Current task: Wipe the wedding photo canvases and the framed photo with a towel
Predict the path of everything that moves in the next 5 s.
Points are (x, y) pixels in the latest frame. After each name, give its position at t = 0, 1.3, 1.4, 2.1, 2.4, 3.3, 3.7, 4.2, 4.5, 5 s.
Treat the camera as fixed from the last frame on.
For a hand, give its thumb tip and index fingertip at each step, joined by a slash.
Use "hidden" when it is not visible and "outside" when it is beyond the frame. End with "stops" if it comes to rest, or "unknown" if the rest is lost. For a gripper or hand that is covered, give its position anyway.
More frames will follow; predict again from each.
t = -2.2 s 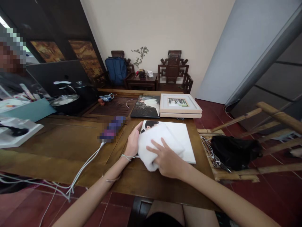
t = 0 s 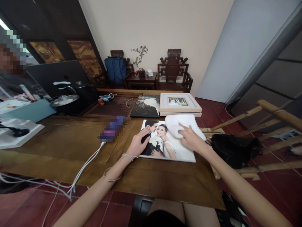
white towel: (184, 127) (191, 162) (190, 167) (183, 126) (184, 165) (175, 163) (170, 129) (160, 140) (202, 108) (219, 133)
white wedding photo canvas with stand: (166, 143) (165, 140) (165, 140) (166, 142) (165, 139) (165, 137) (165, 141) (171, 142) (180, 118) (175, 131)
left hand: (150, 137)/(153, 130) (150, 137)/(153, 130) (150, 137)/(153, 130) (150, 137)/(153, 129) (150, 137)/(153, 130) (149, 135)/(152, 129) (146, 133)/(149, 125) (126, 130)/(128, 118) (148, 132)/(152, 128) (150, 133)/(152, 131)
right hand: (186, 139)/(177, 136) (196, 187)/(183, 185) (195, 195)/(182, 194) (187, 135)/(179, 134) (190, 189)/(178, 188) (174, 185)/(164, 183) (165, 139)/(158, 135) (154, 157)/(148, 148) (187, 130)/(192, 120) (200, 137)/(206, 126)

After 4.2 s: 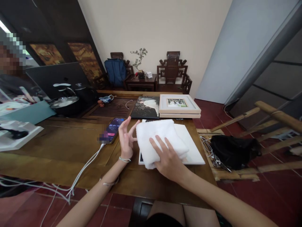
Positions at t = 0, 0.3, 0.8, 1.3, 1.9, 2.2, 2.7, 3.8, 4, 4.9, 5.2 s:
white towel: (159, 141) (201, 109) (217, 135) (195, 145) (189, 151) (188, 149) (190, 155) (192, 156) (187, 136) (188, 144) (183, 127)
white wedding photo canvas with stand: (171, 144) (179, 120) (175, 133) (161, 144) (159, 142) (161, 142) (163, 142) stops
left hand: (126, 131)/(128, 119) (147, 134)/(151, 129) (150, 134)/(151, 132) (143, 131)/(144, 132) (149, 138)/(143, 132) (148, 140)/(142, 133) (148, 140)/(148, 130) stops
right hand: (154, 159)/(147, 150) (186, 131)/(190, 122) (199, 138)/(205, 127) (199, 159)/(196, 163) (190, 167)/(189, 176) (191, 168)/(187, 173) (191, 177)/(183, 178) (194, 177)/(182, 176) (186, 147)/(178, 144) (189, 159)/(178, 156) (182, 137)/(174, 134)

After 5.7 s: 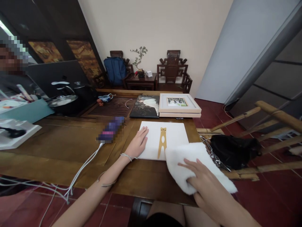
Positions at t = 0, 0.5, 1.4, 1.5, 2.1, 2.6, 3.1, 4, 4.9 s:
white towel: (197, 166) (183, 126) (182, 126) (184, 131) (187, 142) (173, 157) (169, 132) stops
right hand: (199, 190)/(185, 187) (183, 137)/(176, 134) (181, 138)/(173, 134) (181, 145)/(173, 141) (188, 157)/(177, 153) (162, 177)/(160, 175) (166, 145)/(157, 141) (162, 144)/(156, 140) (160, 143)/(156, 139)

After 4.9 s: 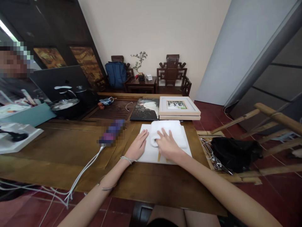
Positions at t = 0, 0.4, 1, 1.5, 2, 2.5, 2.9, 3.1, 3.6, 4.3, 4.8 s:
white towel: (168, 134) (153, 152) (154, 125) (182, 127) (191, 156) (185, 137) (191, 160) (184, 135) (190, 147) (182, 126) (195, 169)
left hand: (147, 140)/(150, 133) (134, 129)/(138, 124) (147, 140)/(151, 135) stops
right hand: (160, 146)/(156, 142) (145, 171)/(144, 167) (148, 131)/(145, 131) (183, 134)/(177, 135) (197, 178)/(187, 179) (184, 151)/(177, 148) (196, 181)/(184, 179) (183, 144)/(177, 142) (189, 164)/(180, 159) (180, 132)/(176, 132) (201, 194)/(188, 191)

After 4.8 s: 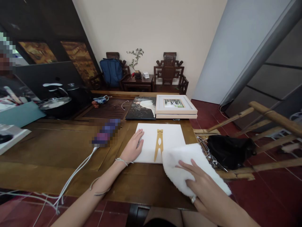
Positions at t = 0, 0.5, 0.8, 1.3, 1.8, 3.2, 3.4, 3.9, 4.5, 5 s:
white towel: (193, 168) (179, 124) (187, 154) (180, 130) (192, 167) (178, 128) (172, 134) (171, 139) (166, 164) (164, 127)
right hand: (199, 194)/(185, 191) (177, 131)/(173, 131) (189, 172)/(178, 168) (178, 137)/(173, 137) (196, 192)/(182, 188) (174, 135)/(168, 133) (168, 149)/(161, 146) (168, 153)/(159, 152) (153, 188)/(152, 183) (155, 140)/(152, 137)

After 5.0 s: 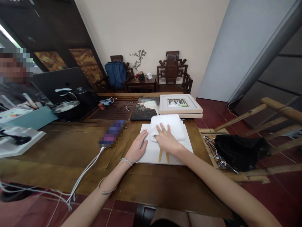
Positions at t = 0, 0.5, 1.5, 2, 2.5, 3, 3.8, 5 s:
white towel: (168, 127) (167, 148) (159, 128) (178, 125) (190, 151) (185, 129) (182, 126) (186, 136)
right hand: (159, 140)/(156, 138) (157, 165)/(155, 161) (153, 132)/(150, 133) (175, 125)/(172, 127) (197, 165)/(190, 166) (186, 135)/(183, 137) (182, 126)/(178, 127) (187, 144)/(183, 144)

